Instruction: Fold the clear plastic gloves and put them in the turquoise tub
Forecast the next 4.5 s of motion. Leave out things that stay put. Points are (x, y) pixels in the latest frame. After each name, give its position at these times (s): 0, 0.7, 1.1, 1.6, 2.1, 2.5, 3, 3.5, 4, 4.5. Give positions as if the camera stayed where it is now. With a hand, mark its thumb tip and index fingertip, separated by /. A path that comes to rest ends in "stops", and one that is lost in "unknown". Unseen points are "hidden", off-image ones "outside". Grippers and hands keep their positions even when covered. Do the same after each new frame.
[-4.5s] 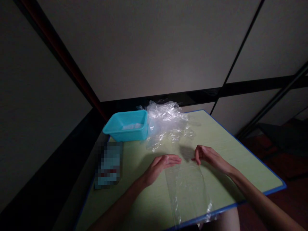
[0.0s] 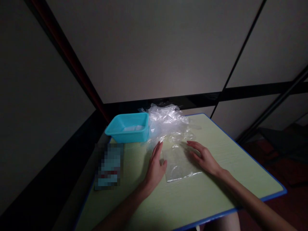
left hand: (165, 161)/(163, 143) (185, 205)/(186, 174) (179, 206)/(184, 176) (181, 173)/(178, 154) (181, 170)/(176, 152) (182, 171)/(176, 152) (182, 170)/(176, 150) (185, 172)/(183, 156) (185, 172)/(182, 155) (174, 171)/(177, 158)
right hand: (190, 152)/(185, 145) (195, 203)/(185, 171) (200, 198)/(190, 168) (187, 167)/(181, 150) (179, 167)/(174, 150) (179, 168)/(174, 150) (188, 155)/(183, 142) (184, 162)/(179, 149) (184, 162)/(180, 148) (198, 164)/(191, 159)

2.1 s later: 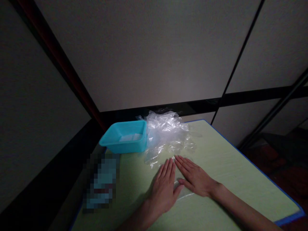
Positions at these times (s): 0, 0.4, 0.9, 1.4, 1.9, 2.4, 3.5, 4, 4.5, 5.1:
clear plastic glove: (176, 175) (176, 174) (184, 176) (182, 175) (181, 174) (184, 179) (184, 175) (186, 196) (182, 184) (180, 183)
left hand: (182, 185)/(176, 164) (183, 186)/(176, 163) (183, 186)/(176, 162) (186, 187)/(184, 168) (186, 188)/(182, 167) (173, 186)/(177, 171) (169, 190)/(175, 192) (167, 171)/(164, 177) (182, 153)/(181, 148) (158, 179)/(167, 174)
right hand: (179, 182)/(174, 162) (179, 183)/(174, 161) (189, 168)/(184, 152) (185, 175)/(180, 160) (185, 175)/(180, 158) (200, 179)/(193, 173) (206, 179)/(201, 180) (202, 174)/(205, 177) (198, 192)/(203, 187) (184, 182)/(177, 161)

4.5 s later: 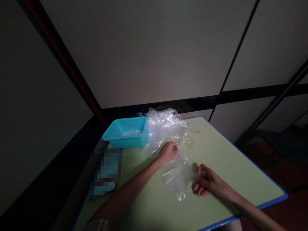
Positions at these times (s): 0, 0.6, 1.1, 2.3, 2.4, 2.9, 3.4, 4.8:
left hand: (181, 147)/(179, 143) (158, 170)/(166, 165) (159, 172)/(165, 162) (185, 183)/(175, 157) (190, 185)/(177, 157) (190, 186)/(176, 158) (187, 185)/(175, 156) (171, 179)/(170, 157)
right hand: (194, 180)/(199, 176) (182, 172)/(176, 154) unknown

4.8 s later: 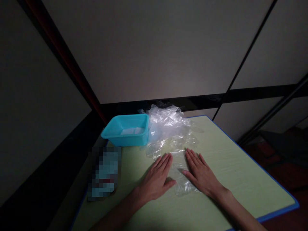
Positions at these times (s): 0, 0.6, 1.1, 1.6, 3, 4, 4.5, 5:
clear plastic glove: (180, 172) (180, 171) (183, 171) (183, 170) (190, 172) (190, 172) (189, 172) (189, 176)
left hand: (175, 182)/(174, 158) (174, 182)/(173, 156) (192, 187)/(185, 157) unknown
right hand: (183, 172)/(184, 152) (183, 172)/(185, 152) (184, 170)/(187, 152) (184, 171)/(186, 152) (203, 192)/(194, 156) (205, 204)/(195, 169) (204, 201)/(196, 169) (213, 167)/(198, 168)

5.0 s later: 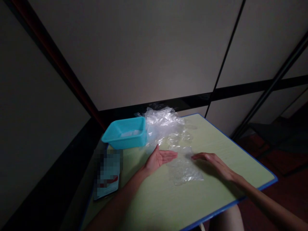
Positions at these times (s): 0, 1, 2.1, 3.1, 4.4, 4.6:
clear plastic glove: (185, 166) (184, 164) (184, 164) (182, 164) (179, 152) (178, 151)
left hand: (159, 143)/(175, 153) (158, 144)/(172, 156) (160, 143)/(175, 156) (161, 144)/(175, 156) (165, 152)/(163, 145) (165, 152)/(160, 141)
right hand: (204, 155)/(193, 159) (196, 148)/(199, 160) (208, 182)/(204, 186) (201, 172)/(194, 171) (190, 149)/(193, 154) (190, 149)/(192, 151)

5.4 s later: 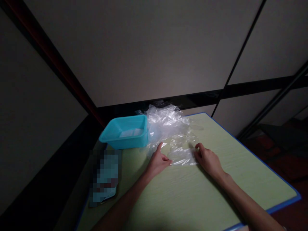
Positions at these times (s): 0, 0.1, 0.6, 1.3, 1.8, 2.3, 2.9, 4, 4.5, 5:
clear plastic glove: (183, 155) (183, 155) (183, 154) (185, 161) (184, 157) (184, 160) (185, 159) (183, 167) (180, 166) (180, 163)
left hand: (171, 162)/(162, 143) (172, 162)/(162, 143) (172, 159)/(163, 141) (191, 189)/(196, 170) (204, 199)/(203, 169) (192, 200)/(193, 166) (190, 205)/(194, 175) (200, 220)/(204, 184) (200, 225)/(203, 185) (199, 222)/(203, 184)
right hand: (197, 153)/(196, 150) (197, 152)/(196, 150) (196, 149)/(194, 151) (203, 168)/(204, 171) (210, 166)/(210, 170) (203, 179)/(197, 170) (204, 183)/(198, 169) (200, 174)/(194, 161) (186, 179)/(180, 182) (178, 168)/(176, 174)

